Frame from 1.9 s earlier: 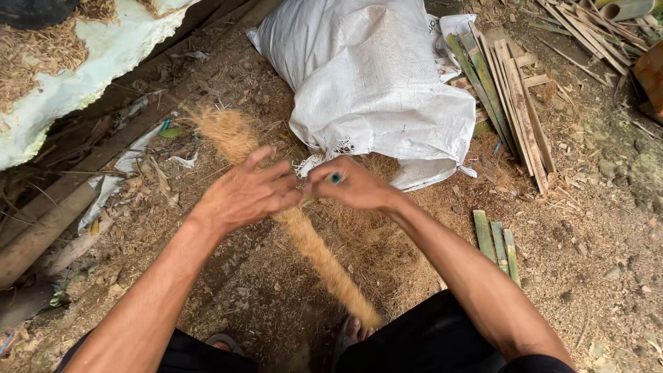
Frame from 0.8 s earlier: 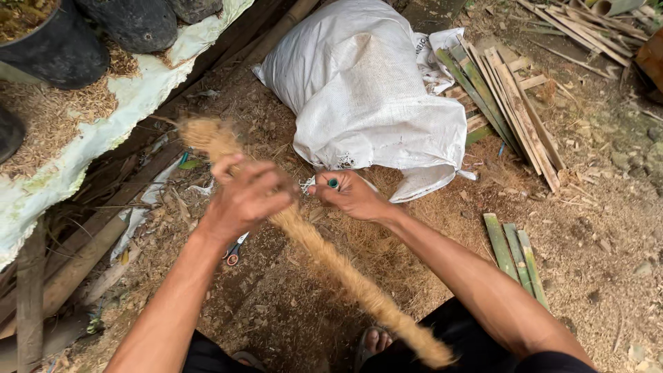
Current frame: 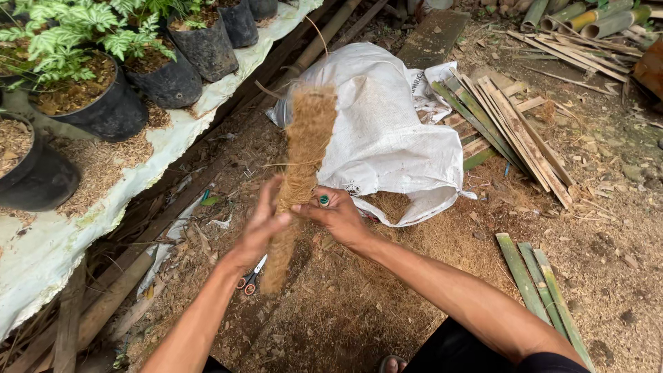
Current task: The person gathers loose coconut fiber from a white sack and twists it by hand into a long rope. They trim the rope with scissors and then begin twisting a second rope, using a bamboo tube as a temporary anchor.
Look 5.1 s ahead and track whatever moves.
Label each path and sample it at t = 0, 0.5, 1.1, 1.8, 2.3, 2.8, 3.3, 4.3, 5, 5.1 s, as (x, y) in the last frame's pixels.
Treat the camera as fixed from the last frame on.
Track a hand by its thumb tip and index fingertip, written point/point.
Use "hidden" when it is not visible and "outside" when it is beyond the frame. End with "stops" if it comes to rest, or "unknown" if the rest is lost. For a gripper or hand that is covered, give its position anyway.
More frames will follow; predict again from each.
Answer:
coconut fiber wrapped pole: (296, 192) (297, 201) (268, 242) (307, 214) (303, 252) (314, 215) (299, 227) (283, 258) (300, 247) (299, 251)
small green thread spool: (324, 200) (332, 191) (331, 234) (371, 209) (355, 194) (319, 264) (343, 212) hidden hidden hidden
left hand: (289, 217)/(282, 178) (299, 217)/(298, 196) (320, 237)/(317, 214) (333, 229)/(327, 220) (317, 257)/(321, 233) (307, 231)/(309, 211) (330, 236)/(315, 220) (318, 238)/(311, 248) (328, 235)/(325, 230) (325, 238)/(327, 218)
right hand: (298, 209)/(294, 203) (319, 189)/(322, 202) (328, 240)/(327, 249) (342, 214)/(355, 230) (337, 214)/(343, 226) (309, 258)/(318, 249) (328, 217)/(336, 230) (295, 261)/(302, 257) (328, 213)/(332, 225) (329, 211)/(328, 214)

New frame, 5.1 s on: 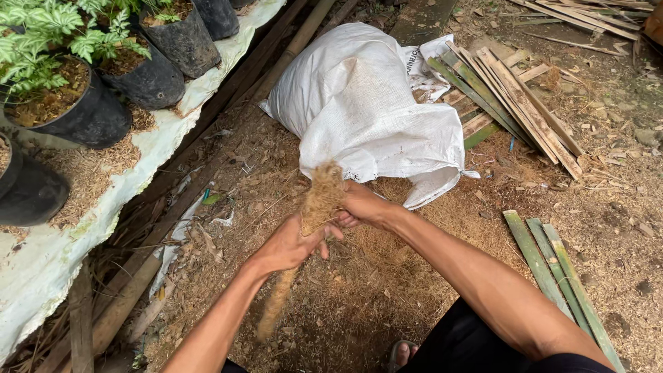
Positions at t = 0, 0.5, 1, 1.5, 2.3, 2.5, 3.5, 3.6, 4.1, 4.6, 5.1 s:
coconut fiber wrapped pole: (300, 243) (265, 260) (280, 227) (305, 250) (293, 251) (302, 248) (265, 264) (260, 268) (263, 256) (291, 241) (304, 256)
small green thread spool: hidden (313, 244) (332, 216) (330, 222) (328, 235) (351, 183) (320, 210) (315, 222) (324, 244) (346, 186) (332, 180)
left hand: (326, 229)/(327, 209) (304, 250)/(313, 216) (312, 221)/(298, 212) (342, 242)/(332, 222) (321, 213)/(314, 207) (327, 222)/(319, 225) (330, 248)/(324, 249) (333, 249)/(328, 249) (294, 220)/(291, 180) (346, 234)/(334, 216) (338, 256)/(332, 225)
right hand: (329, 202)/(328, 205) (315, 238)/(325, 241) (314, 225)/(314, 233) (326, 188)/(330, 196) (320, 227)/(324, 232) (331, 191)/(349, 204) (314, 210)/(333, 218) (312, 214)/(333, 220) (311, 236)/(323, 228) (336, 198)/(344, 210) (322, 195)/(331, 205)

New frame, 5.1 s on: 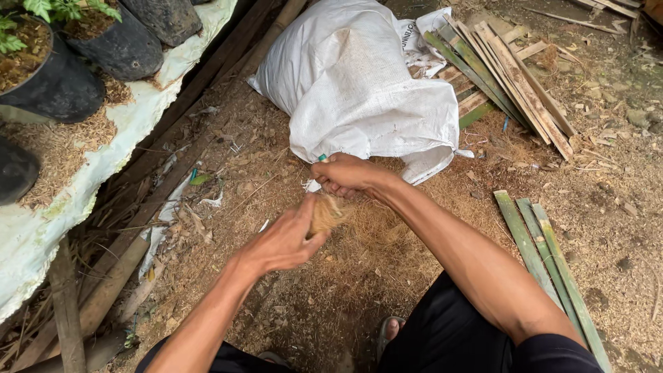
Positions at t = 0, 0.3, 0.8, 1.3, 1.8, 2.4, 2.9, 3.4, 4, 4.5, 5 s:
coconut fiber wrapped pole: (295, 236) (310, 256) (311, 279) (297, 255) (278, 223) (285, 245) (284, 237) (288, 242) (288, 195) (283, 220) (294, 219)
small green thread spool: (323, 159) (313, 186) (297, 210) (283, 215) (334, 191) (325, 173) (321, 166) (317, 173) (309, 152) (311, 175) (335, 170)
left hand: (329, 236)/(323, 205) (355, 250)/(339, 216) (353, 242)/(348, 225) (330, 224)/(322, 196) (291, 177)/(294, 160) (314, 217)/(316, 194) (293, 196)/(297, 170) (284, 201)/(278, 153) (267, 164)/(287, 154) (275, 168)/(279, 153) (292, 183)/(301, 159)
right hand: (313, 174)/(322, 184) (310, 196)/(332, 202) (315, 205)/(319, 208) (295, 219)/(295, 210) (314, 195)/(333, 205) (310, 200)/(330, 192) (295, 184)/(287, 161) (296, 189)/(286, 162) (298, 162)/(291, 138) (300, 169)/(294, 165) (317, 159)/(308, 151)

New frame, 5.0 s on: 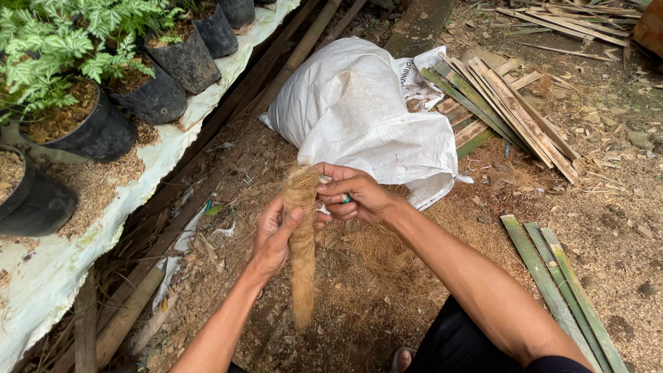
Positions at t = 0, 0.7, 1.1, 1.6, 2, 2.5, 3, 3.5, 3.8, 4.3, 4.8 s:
coconut fiber wrapped pole: (301, 246) (321, 293) (301, 280) (282, 259) (299, 271) (295, 267) (315, 272) (323, 277) (321, 278) (307, 278) (301, 275)
small green thread spool: (340, 198) hidden hidden (277, 279) (318, 235) (316, 223) (314, 213) (318, 229) (322, 240) (305, 245) (293, 244)
left hand: (299, 211)/(309, 189) (365, 282)/(364, 269) (322, 274)/(313, 233) (289, 228)/(278, 210) (264, 209)/(292, 209) (250, 210)/(284, 211) (281, 226)/(312, 222) (302, 220)/(324, 225) (303, 218)/(332, 218) (283, 210)/(320, 212) (277, 213)/(298, 205)
right hand: (323, 188)/(314, 181) (316, 263)/(307, 251) (279, 272)/(274, 265) (287, 282)/(279, 272) (308, 234)/(300, 229) (323, 235)/(315, 240) (348, 216)/(321, 208) (328, 225)/(317, 222) (335, 236)/(315, 222) (318, 247)/(295, 206) (296, 245)/(282, 226)

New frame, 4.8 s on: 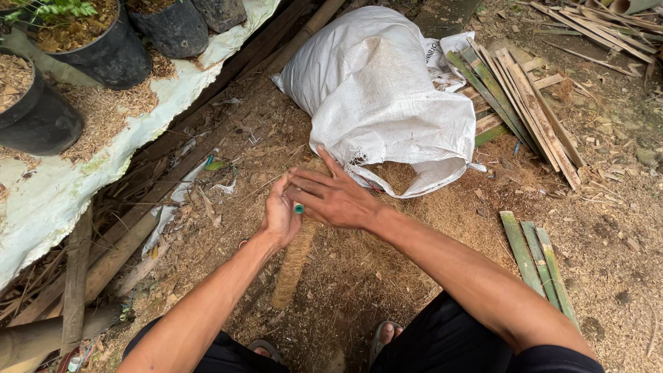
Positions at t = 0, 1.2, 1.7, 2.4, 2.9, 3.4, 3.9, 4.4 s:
coconut fiber wrapped pole: (300, 240) (276, 229) (285, 236) (291, 242) (299, 232) hidden hidden hidden
small green thread spool: (298, 208) (318, 216) (357, 151) (325, 189) (367, 149) (301, 203) hidden hidden
left hand: (283, 177)/(304, 172) (295, 183)/(290, 180) (317, 201)/(305, 192) (313, 184)/(318, 198) (322, 188)/(328, 188) (354, 248)/(346, 243) (354, 179)/(351, 177) (309, 158)/(313, 154)
right hand: (301, 209)/(289, 189) (319, 221)/(329, 232) (343, 164)/(349, 170) (320, 195)/(317, 196) (344, 161)/(342, 175) (306, 212)/(314, 202) unknown

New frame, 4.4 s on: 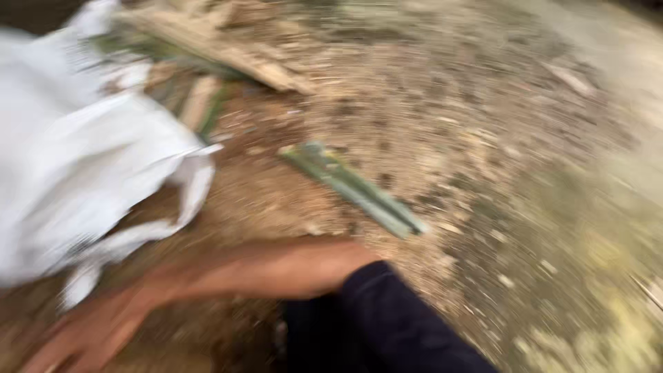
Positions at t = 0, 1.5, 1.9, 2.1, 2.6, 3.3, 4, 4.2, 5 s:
coconut fiber wrapped pole: hidden (154, 307) (157, 307) (150, 314) (135, 326) (55, 352) outside outside outside
small green thread spool: hidden (76, 249) (75, 276) (64, 275) (57, 254) (44, 216) (139, 221) (268, 238) (313, 235)
left hand: outside/(0, 289) (38, 293)/(103, 240) (56, 286)/(95, 253) (36, 288)/(101, 247) (77, 315)/(98, 273) outside/(2, 291) outside outside outside
right hand: outside (92, 262)/(77, 270) (80, 287)/(79, 295) (70, 288)/(71, 299) (60, 267)/(65, 277) (4, 242)/(62, 244) (145, 250)/(153, 243) (266, 245)/(261, 245) (297, 245)/(295, 244)

